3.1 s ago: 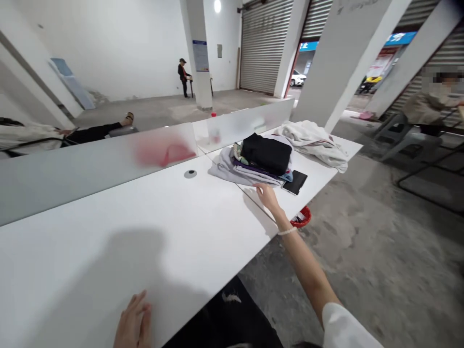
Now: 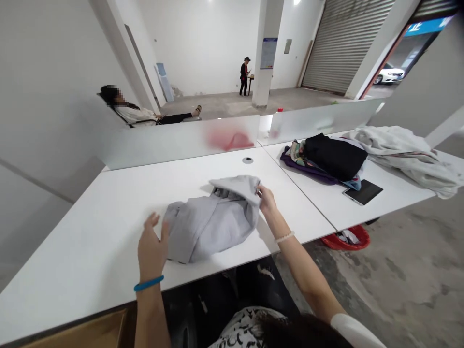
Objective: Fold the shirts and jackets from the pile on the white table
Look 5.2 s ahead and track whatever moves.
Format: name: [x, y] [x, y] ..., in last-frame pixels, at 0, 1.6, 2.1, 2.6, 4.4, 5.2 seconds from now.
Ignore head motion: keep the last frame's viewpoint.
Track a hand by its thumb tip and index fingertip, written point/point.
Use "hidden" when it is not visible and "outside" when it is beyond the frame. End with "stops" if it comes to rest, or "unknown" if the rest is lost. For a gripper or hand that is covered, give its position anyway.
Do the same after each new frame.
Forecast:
light grey button-up shirt: hidden [220, 229] [224, 226] [230, 233] [233, 239] [220, 227]
left hand: [172, 222]/[159, 212] [87, 283]/[90, 282] unknown

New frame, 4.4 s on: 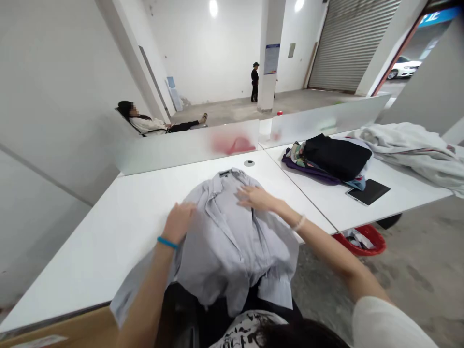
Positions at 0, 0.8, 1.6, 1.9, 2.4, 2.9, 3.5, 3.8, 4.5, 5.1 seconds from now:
light grey button-up shirt: [226, 237] [218, 233] [209, 216] [207, 225] [222, 220] [214, 216] [218, 217] [219, 220] [229, 223] [229, 224]
left hand: [196, 207]/[197, 206] [201, 215]/[199, 206] [192, 196]/[186, 190] [194, 199]/[189, 193] [205, 215]/[204, 208] [244, 248]/[245, 235] [208, 236]/[210, 230] [191, 242]/[188, 230] [201, 176]/[205, 174] [206, 174]/[204, 175]
right hand: [241, 202]/[238, 191] [229, 204]/[227, 195] [219, 187]/[218, 181] [221, 193]/[220, 186] [301, 220]/[297, 233] [303, 230]/[309, 240] [266, 227]/[268, 234] [278, 222]/[279, 227] [246, 252]/[249, 251] [249, 263]/[252, 267]

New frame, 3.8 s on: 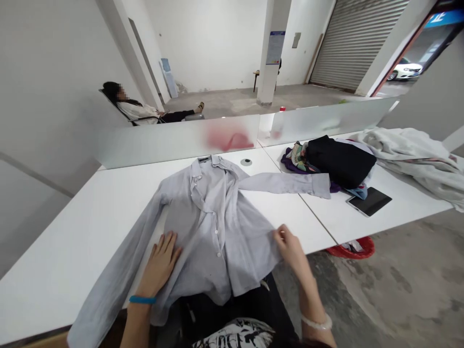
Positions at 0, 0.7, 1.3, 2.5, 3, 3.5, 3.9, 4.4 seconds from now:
light grey button-up shirt: [210, 227] [222, 229] [221, 230] [223, 224] [218, 232] [220, 224] [212, 226] [210, 227]
left hand: [178, 250]/[176, 236] [193, 175]/[197, 172] [198, 171]/[197, 173] [215, 162]/[211, 164] [207, 169]/[204, 169] [207, 214]/[203, 203] [188, 264]/[181, 242] [148, 267]/[142, 257]
right hand: [275, 233]/[276, 238] [239, 264]/[242, 262] [241, 278]/[244, 283] [281, 273]/[277, 273] unknown

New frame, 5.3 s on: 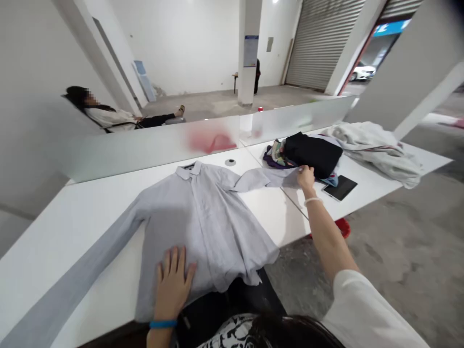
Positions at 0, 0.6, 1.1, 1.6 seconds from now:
left hand: [184, 269]/[184, 252] [172, 276]/[168, 253] [209, 270]/[204, 247] [209, 270]/[203, 247]
right hand: [300, 173]/[301, 169] [309, 153]/[307, 148] [332, 156]/[329, 155] [320, 126]/[319, 125]

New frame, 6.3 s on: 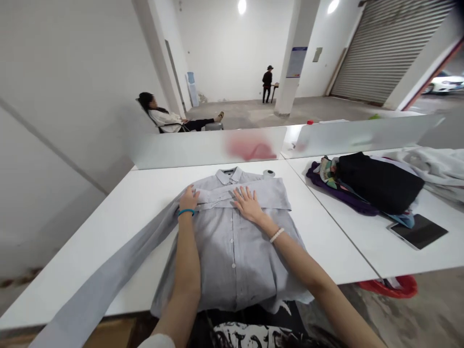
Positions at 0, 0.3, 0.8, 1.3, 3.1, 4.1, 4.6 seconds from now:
left hand: [198, 193]/[193, 186] [113, 252]/[103, 255] unknown
right hand: [237, 203]/[236, 191] [230, 210]/[228, 201] [213, 210]/[210, 201] [241, 186]/[235, 180] [273, 187]/[273, 181] [278, 187]/[277, 183] [344, 310]/[334, 305]

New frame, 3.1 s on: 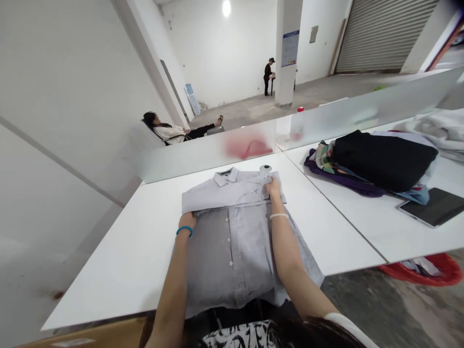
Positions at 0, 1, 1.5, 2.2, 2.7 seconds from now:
light grey button-up shirt: [232, 240] [232, 236] [231, 237] [232, 262] hidden
left hand: [193, 213]/[193, 209] [192, 208]/[189, 202] [178, 324]/[189, 320] outside unknown
right hand: [268, 181]/[268, 176] [270, 181]/[270, 177] [342, 299]/[334, 294] [341, 342]/outside unknown

